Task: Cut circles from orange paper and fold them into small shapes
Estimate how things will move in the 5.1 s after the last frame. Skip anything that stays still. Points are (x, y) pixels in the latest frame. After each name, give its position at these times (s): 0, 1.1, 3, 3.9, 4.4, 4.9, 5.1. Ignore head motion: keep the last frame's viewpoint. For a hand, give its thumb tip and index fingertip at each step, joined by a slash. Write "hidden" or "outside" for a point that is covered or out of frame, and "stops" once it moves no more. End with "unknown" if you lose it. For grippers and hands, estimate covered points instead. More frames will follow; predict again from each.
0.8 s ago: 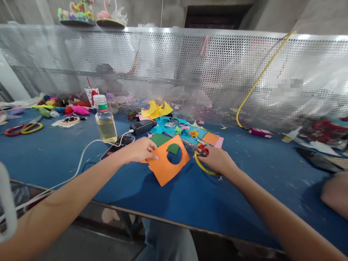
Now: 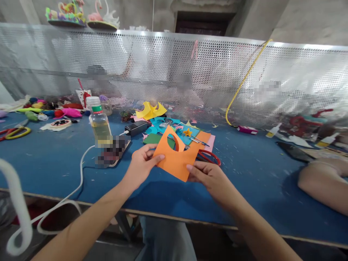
orange paper sheet with holes: (176, 156) (179, 184) (177, 178) (186, 176) (199, 204) (203, 207) (205, 194)
left hand: (165, 154)/(162, 146) (153, 188)/(141, 166) (179, 131)/(168, 120) (186, 161)/(185, 155) (196, 191)/(196, 178) (204, 195)/(202, 181) (208, 198)/(206, 171)
right hand: (185, 165)/(176, 167) (201, 185)/(203, 192) (205, 191)/(218, 201) (209, 194)/(211, 200) (231, 233)/(229, 248) unknown

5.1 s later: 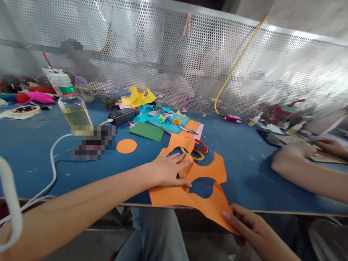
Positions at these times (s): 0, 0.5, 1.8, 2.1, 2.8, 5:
orange paper sheet with holes: (191, 181) (187, 188) (157, 160) (155, 161) (151, 161) (152, 162)
blue and silver drawing compass: (189, 130) (189, 130) (189, 130) (189, 130) (194, 123) (143, 175)
left hand: (194, 186)/(193, 159) (180, 151)/(185, 135) (156, 126)/(154, 123) unknown
right hand: (220, 210)/(226, 226) (225, 208)/(226, 220) (188, 179)/(199, 189) (193, 140)/(197, 143) (207, 120)/(203, 117) (172, 165)/(175, 183)

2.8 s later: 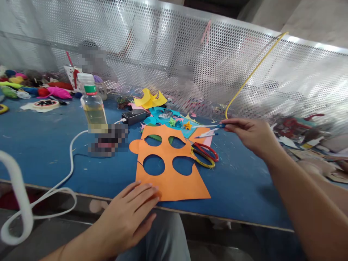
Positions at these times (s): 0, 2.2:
blue and silver drawing compass: (210, 129) (169, 177)
right hand: (224, 127)/(220, 124) (195, 170)/(198, 188)

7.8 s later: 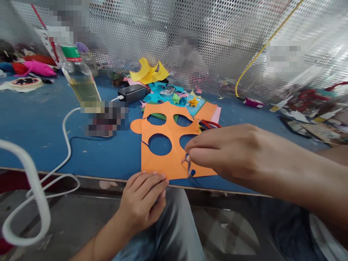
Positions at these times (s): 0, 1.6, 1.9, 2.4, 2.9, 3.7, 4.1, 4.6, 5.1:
blue and silver drawing compass: (189, 165) hidden (173, 121) (174, 121) (173, 123) (167, 126) (165, 122) (166, 118) (173, 115)

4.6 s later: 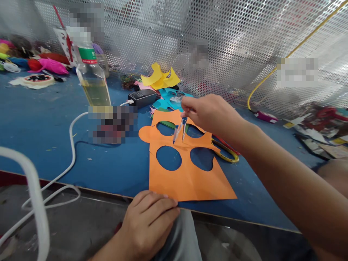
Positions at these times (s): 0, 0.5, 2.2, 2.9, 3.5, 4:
blue and silver drawing compass: (181, 129) (188, 126) (187, 137) (198, 135) (197, 138) (196, 133)
right hand: (190, 110)/(189, 114) (201, 111)/(198, 115) (186, 116)/(186, 117) (201, 119)/(200, 119) (201, 120)/(199, 120) (198, 116)/(196, 116)

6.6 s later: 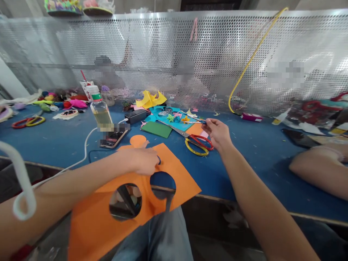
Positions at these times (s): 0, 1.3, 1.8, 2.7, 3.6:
blue and silver drawing compass: (198, 120) (167, 146) (167, 146) (167, 144) (166, 143)
right hand: (207, 117)/(205, 116) (169, 135)/(166, 136) (171, 136)/(168, 137) (171, 135)/(167, 137) (173, 133)/(168, 137)

